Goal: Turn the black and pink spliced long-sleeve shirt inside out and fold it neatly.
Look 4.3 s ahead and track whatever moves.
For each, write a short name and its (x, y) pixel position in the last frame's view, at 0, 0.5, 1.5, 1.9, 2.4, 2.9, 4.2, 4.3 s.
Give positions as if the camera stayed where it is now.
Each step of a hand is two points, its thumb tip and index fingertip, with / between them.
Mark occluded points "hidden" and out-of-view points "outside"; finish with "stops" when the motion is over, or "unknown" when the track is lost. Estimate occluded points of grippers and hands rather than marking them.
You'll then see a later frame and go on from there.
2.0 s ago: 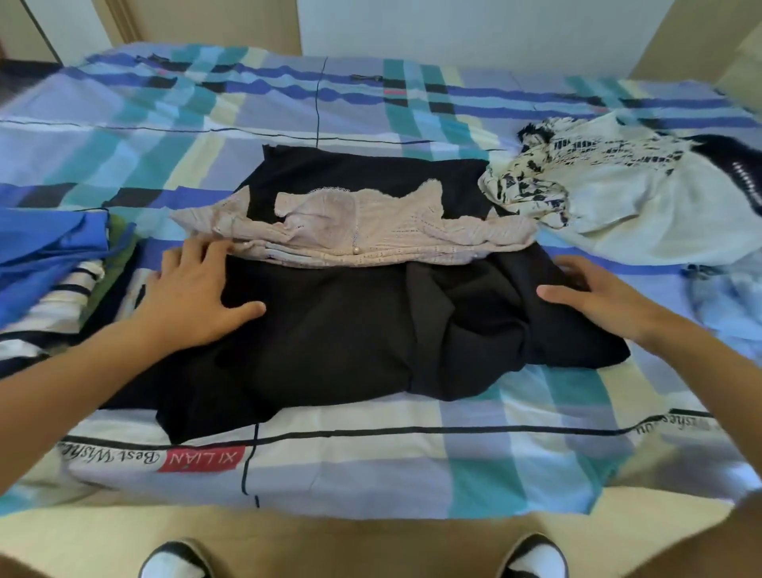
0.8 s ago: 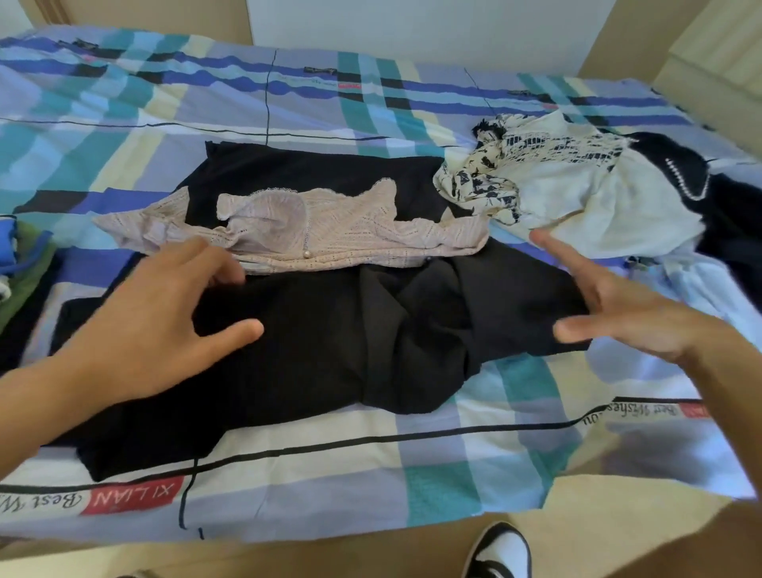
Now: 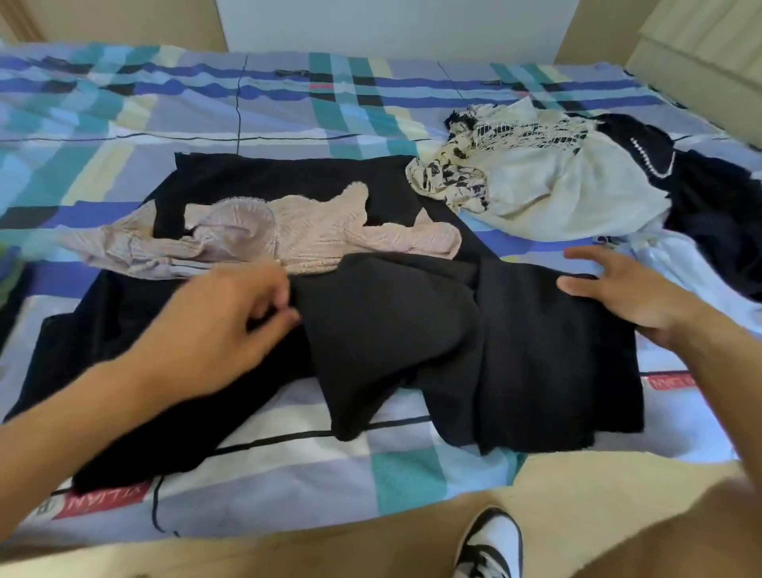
black and pink long-sleeve shirt: (327, 304) (332, 296) (302, 324) (302, 323) (301, 303) (295, 272) (292, 263) (284, 264)
left hand: (303, 318)/(280, 310) (267, 354)/(293, 362) (250, 226)/(250, 218) (216, 213)/(227, 209) (224, 216)/(202, 205) (201, 185)/(195, 153) (85, 341)/(93, 306) (80, 363)/(106, 321)
right hand: (546, 281)/(554, 252) (577, 287)/(561, 263) (339, 256)/(322, 203) (384, 208)/(365, 196) (378, 224)/(378, 185) (379, 172)/(364, 162) (404, 373)/(374, 300) (425, 351)/(395, 292)

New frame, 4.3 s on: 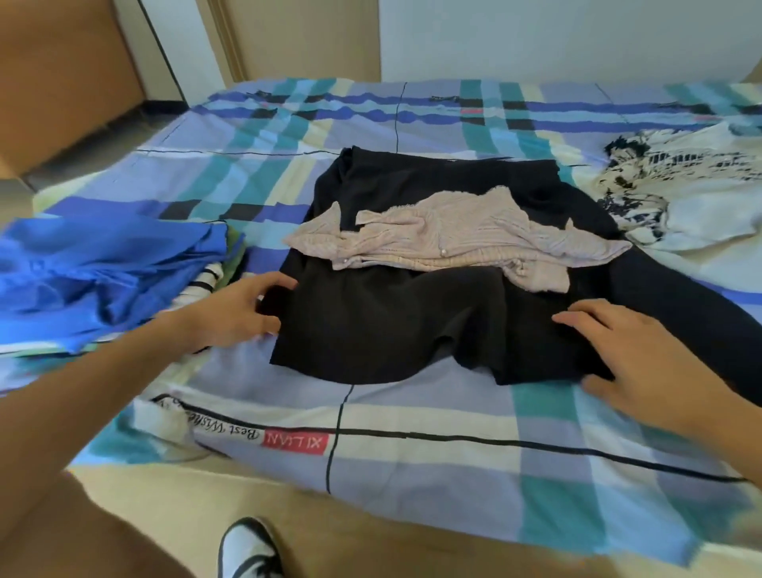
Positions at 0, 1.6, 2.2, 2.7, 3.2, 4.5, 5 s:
black and pink long-sleeve shirt: (441, 274) (469, 296) (442, 296) (435, 291) (437, 306) (440, 285) (444, 287)
left hand: (278, 330)/(301, 300) (393, 366)/(388, 352) (381, 293)/(395, 213) (358, 248)/(387, 237) (353, 367)/(400, 304) (319, 165)/(320, 168) (343, 189)/(351, 178)
right hand: (578, 387)/(552, 319) outside (498, 281)/(508, 205) (557, 265)/(505, 217) (572, 437)/(525, 341) (561, 190)/(575, 161) (567, 202)/(571, 195)

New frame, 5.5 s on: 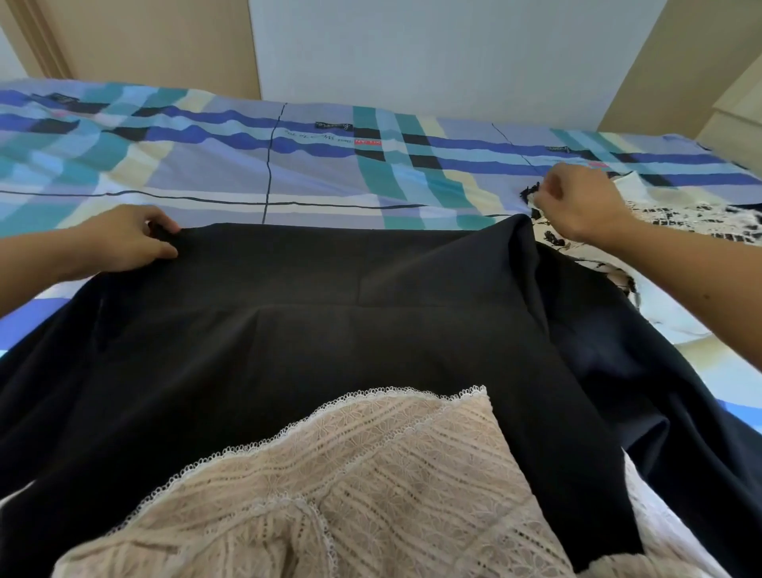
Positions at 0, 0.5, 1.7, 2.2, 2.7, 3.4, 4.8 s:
black and pink long-sleeve shirt: (345, 399) (340, 391) outside (373, 527) (288, 573) outside outside
left hand: (172, 253)/(172, 236) (160, 203)/(156, 190) outside/(230, 432) outside/(234, 420) outside outside outside/(294, 466)
right hand: (538, 194)/(546, 198) (496, 217)/(487, 197) (571, 541)/(541, 425) (717, 514)/outside outside/(694, 523) unknown

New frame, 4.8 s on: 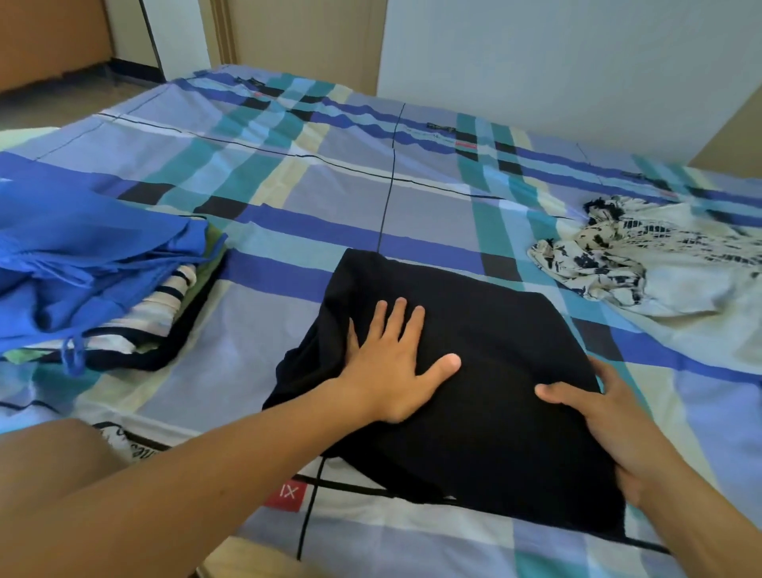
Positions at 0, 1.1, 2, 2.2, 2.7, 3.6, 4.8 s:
black and pink long-sleeve shirt: (452, 393) (305, 360) (347, 356) (376, 353) (371, 370) (402, 351) outside
left hand: (454, 355)/(419, 305) (324, 260)/(283, 265) (352, 332)/(351, 325) (371, 321)/(383, 330) (408, 334)/(404, 283) (377, 311)/(393, 323) outside/(0, 141)
right hand: (528, 396)/(562, 348) (271, 380)/(275, 321) (376, 353)/(395, 306) (410, 337)/(428, 293) (418, 326)/(434, 290) (447, 351)/(453, 281) (74, 216)/(172, 127)

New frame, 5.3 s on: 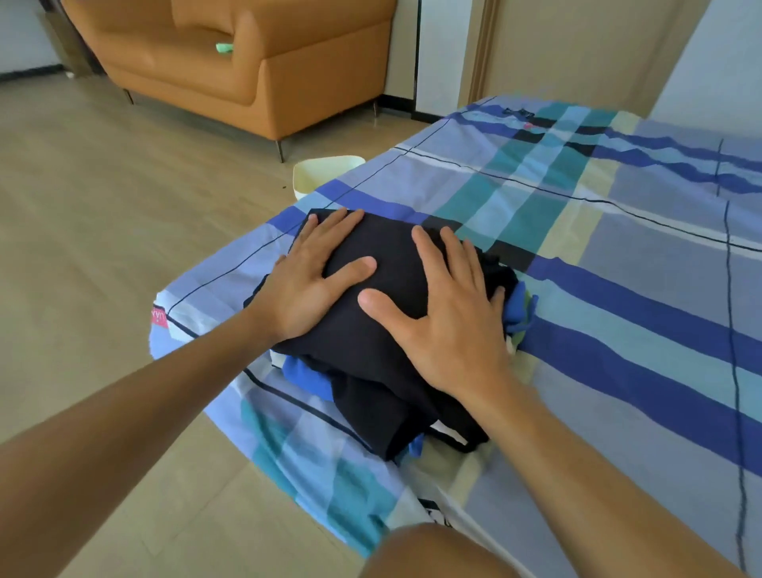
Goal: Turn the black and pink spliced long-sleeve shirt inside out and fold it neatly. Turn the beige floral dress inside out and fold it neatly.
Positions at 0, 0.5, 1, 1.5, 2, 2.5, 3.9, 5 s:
black and pink long-sleeve shirt: (375, 322) (388, 306) hidden hidden hidden hidden hidden hidden
left hand: (370, 258)/(363, 211) (376, 258)/(358, 217) (429, 211)/(428, 163) outside outside outside outside outside
right hand: (366, 289)/(419, 223) (388, 282)/(439, 231) (528, 220)/(539, 174) outside outside outside outside outside

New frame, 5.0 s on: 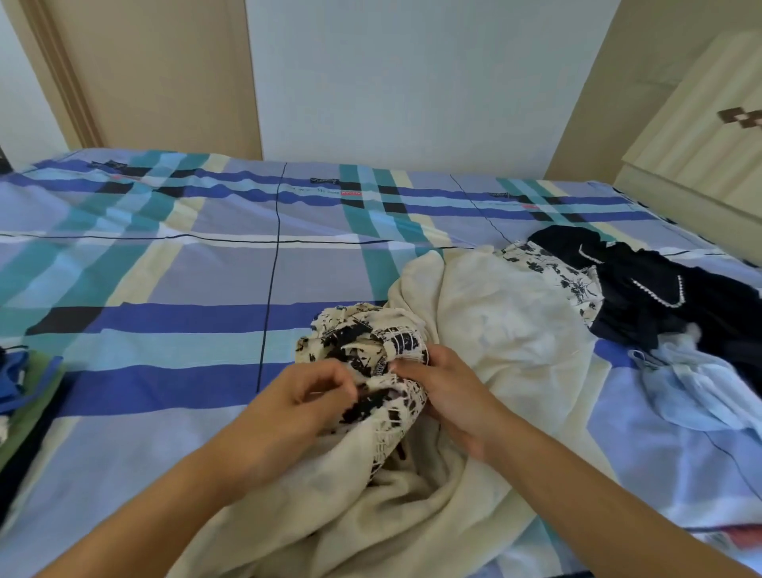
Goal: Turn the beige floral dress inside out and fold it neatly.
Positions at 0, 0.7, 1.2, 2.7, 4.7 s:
beige floral dress: (435, 417) (438, 397) (409, 414) (411, 439) hidden
left hand: (363, 386)/(358, 409) (283, 324)/(293, 312) (206, 339)/(230, 337) (327, 437)/(309, 374) unknown
right hand: (390, 366)/(377, 352) (421, 351)/(400, 336) (494, 374)/(470, 356) (410, 385)/(410, 329) unknown

